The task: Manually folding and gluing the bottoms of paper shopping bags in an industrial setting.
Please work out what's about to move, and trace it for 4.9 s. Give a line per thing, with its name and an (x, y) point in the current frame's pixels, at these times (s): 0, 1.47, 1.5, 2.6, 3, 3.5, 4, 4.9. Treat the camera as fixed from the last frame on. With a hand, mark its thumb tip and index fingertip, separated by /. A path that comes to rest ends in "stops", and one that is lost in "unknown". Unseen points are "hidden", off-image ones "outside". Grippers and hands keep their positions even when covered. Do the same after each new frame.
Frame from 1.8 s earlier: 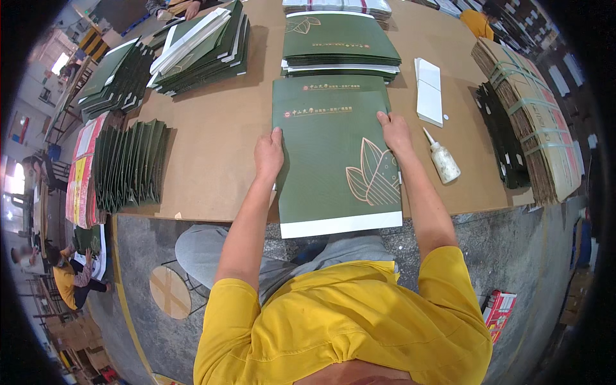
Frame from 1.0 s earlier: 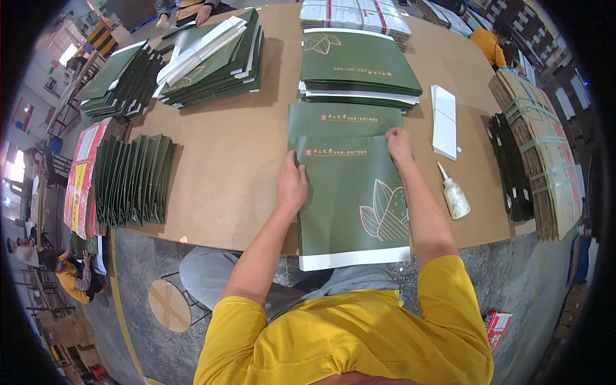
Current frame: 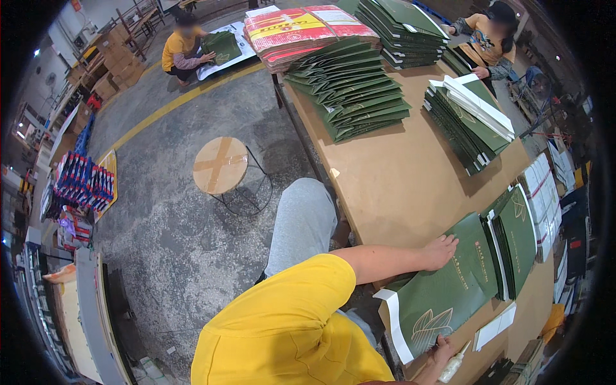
green paper bag with white bottom flaps: (435, 295) (423, 286) (423, 286) (417, 289) (424, 287) (427, 294) (425, 285) (431, 298)
left hand: (444, 259)/(452, 246) (406, 268)/(412, 264) (408, 268)/(415, 264) (442, 258)/(454, 232) (389, 291)/(410, 276) (371, 262)/(387, 267) (369, 260)/(387, 263) (381, 278)/(390, 276)
right hand: (437, 337)/(439, 337) (448, 308)/(458, 305) (457, 301)/(466, 299) (407, 312)/(434, 315) (410, 313)/(434, 315) (408, 351)/(417, 339) (404, 348)/(411, 336) (404, 345)/(418, 341)

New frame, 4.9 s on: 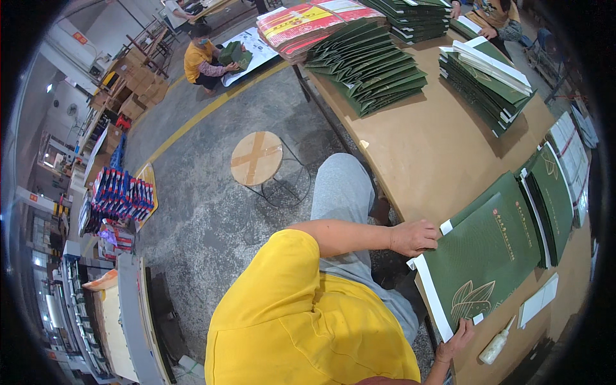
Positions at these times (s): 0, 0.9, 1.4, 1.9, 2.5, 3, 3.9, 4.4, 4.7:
green paper bag with white bottom flaps: (475, 269) (469, 260) (472, 257) (477, 254) (480, 258) (481, 253) (482, 263) (472, 261) (473, 257)
left hand: (423, 252)/(431, 248) (415, 238)/(426, 238) (421, 229)/(425, 230) (417, 227)/(419, 225) (421, 237)/(424, 235) (434, 250)/(432, 249) (436, 255)/(435, 251) (438, 237)/(428, 232) (456, 282)/(471, 274)
right hand: (449, 325)/(463, 320) (453, 331)/(457, 319) (461, 320)/(458, 316) (464, 323)/(459, 320) (437, 249)/(437, 252) (432, 255)/(434, 245) (428, 270)/(427, 256) (467, 329)/(462, 326) (455, 321)/(453, 322)

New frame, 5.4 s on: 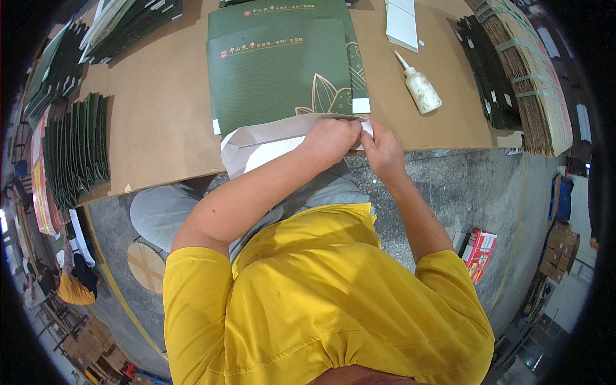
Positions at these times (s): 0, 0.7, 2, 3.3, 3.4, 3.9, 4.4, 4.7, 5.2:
left hand: (351, 138)/(349, 133) (342, 143)/(344, 129) (277, 130)/(258, 105) (235, 129)/(232, 113) (238, 131)/(235, 115) (240, 133)/(232, 122) (250, 141)/(252, 134) (280, 136)/(283, 126) (283, 142)/(282, 131)
right hand: (362, 132)/(360, 122) (363, 111)/(359, 102) (303, 165)/(295, 133) (346, 112)/(343, 100) (344, 111)/(344, 101) (349, 111)/(347, 105) (339, 124)/(330, 115) (313, 133)/(292, 114) (312, 136)/(296, 121)

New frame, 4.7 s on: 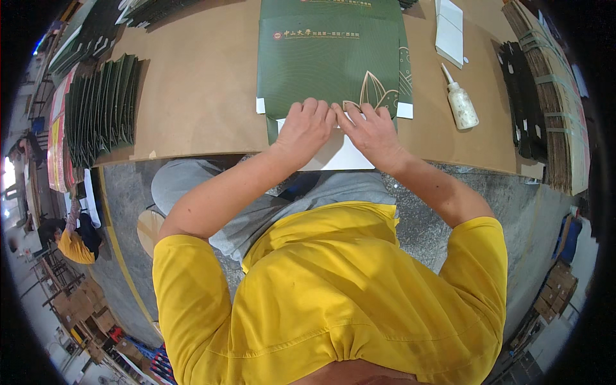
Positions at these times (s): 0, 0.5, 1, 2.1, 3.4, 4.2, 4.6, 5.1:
left hand: (321, 126)/(325, 117) (321, 133)/(322, 122) (327, 111)/(329, 108) (321, 147)/(325, 121) (287, 146)/(290, 137) (299, 126)/(294, 120) (318, 118)/(317, 108) (316, 123)/(309, 88)
right hand: (354, 129)/(337, 107) (352, 132)/(340, 114) (374, 107)/(363, 103) (369, 144)/(363, 121) (390, 148)/(384, 132) (379, 121)/(383, 117) (328, 113)/(329, 90) (353, 120)/(357, 82)

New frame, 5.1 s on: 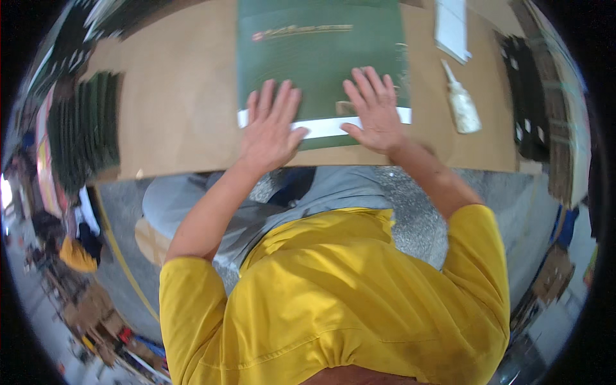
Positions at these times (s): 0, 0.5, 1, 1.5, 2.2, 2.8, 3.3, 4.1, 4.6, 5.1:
white glue squeeze bottle: (463, 107) (459, 105) (466, 121) (302, 147) (311, 142) (440, 154) (421, 148) (353, 153) (305, 166) (320, 173)
left hand: (302, 129)/(293, 91) (261, 132)/(266, 116) (265, 112)/(261, 110) (271, 112)/(269, 109) (268, 111)/(265, 109) (261, 111)/(258, 109) (262, 111)/(258, 108) (270, 152)/(267, 124) unknown
right hand: (341, 123)/(345, 82) (447, 112)/(478, 100) (479, 128)/(464, 106) (320, 146)/(322, 124) (325, 142)/(330, 122) (437, 157)/(463, 146) (418, 150)/(441, 139) (365, 159)/(379, 115) (321, 167)/(316, 139) (332, 174)/(330, 151)

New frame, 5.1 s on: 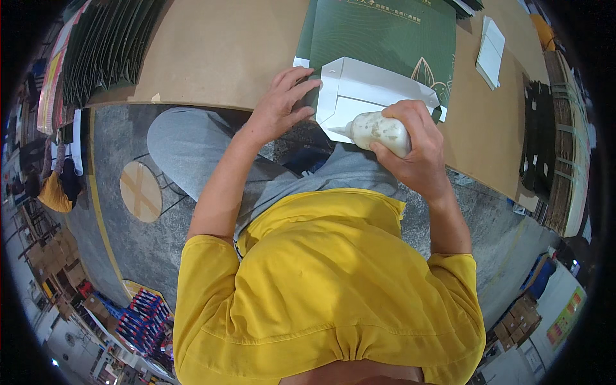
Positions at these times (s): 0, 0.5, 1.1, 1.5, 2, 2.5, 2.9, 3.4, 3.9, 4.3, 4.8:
green paper bag with white bottom flaps: (381, 58) (380, 60) (378, 70) (374, 70) (370, 69) (367, 68) (370, 63) (370, 59) (375, 62) (369, 62) (366, 43)
white glue squeeze bottle: (376, 132) (389, 142) (433, 155) (450, 164) (464, 161) (452, 168) (494, 162) (474, 117) (488, 125) stops
left hand: (309, 112)/(320, 82) (306, 111)/(318, 81) (301, 110)/(314, 81) (299, 109)/(310, 79) (299, 108)/(308, 79) (296, 108)/(307, 79) (294, 90)/(304, 67) (295, 79)/(308, 59) (291, 95)/(311, 81) (323, 127)/(318, 87) (322, 89)/(303, 73)
right hand: (378, 142)/(388, 115) (388, 152)/(400, 125) (426, 166)/(440, 142) (440, 173)/(458, 153) (456, 168)/(476, 154) (442, 175)/(459, 159) (497, 173)/(485, 152) (467, 121)/(483, 125) (423, 130)/(419, 109) (396, 139)/(415, 111) (370, 101)/(388, 102)

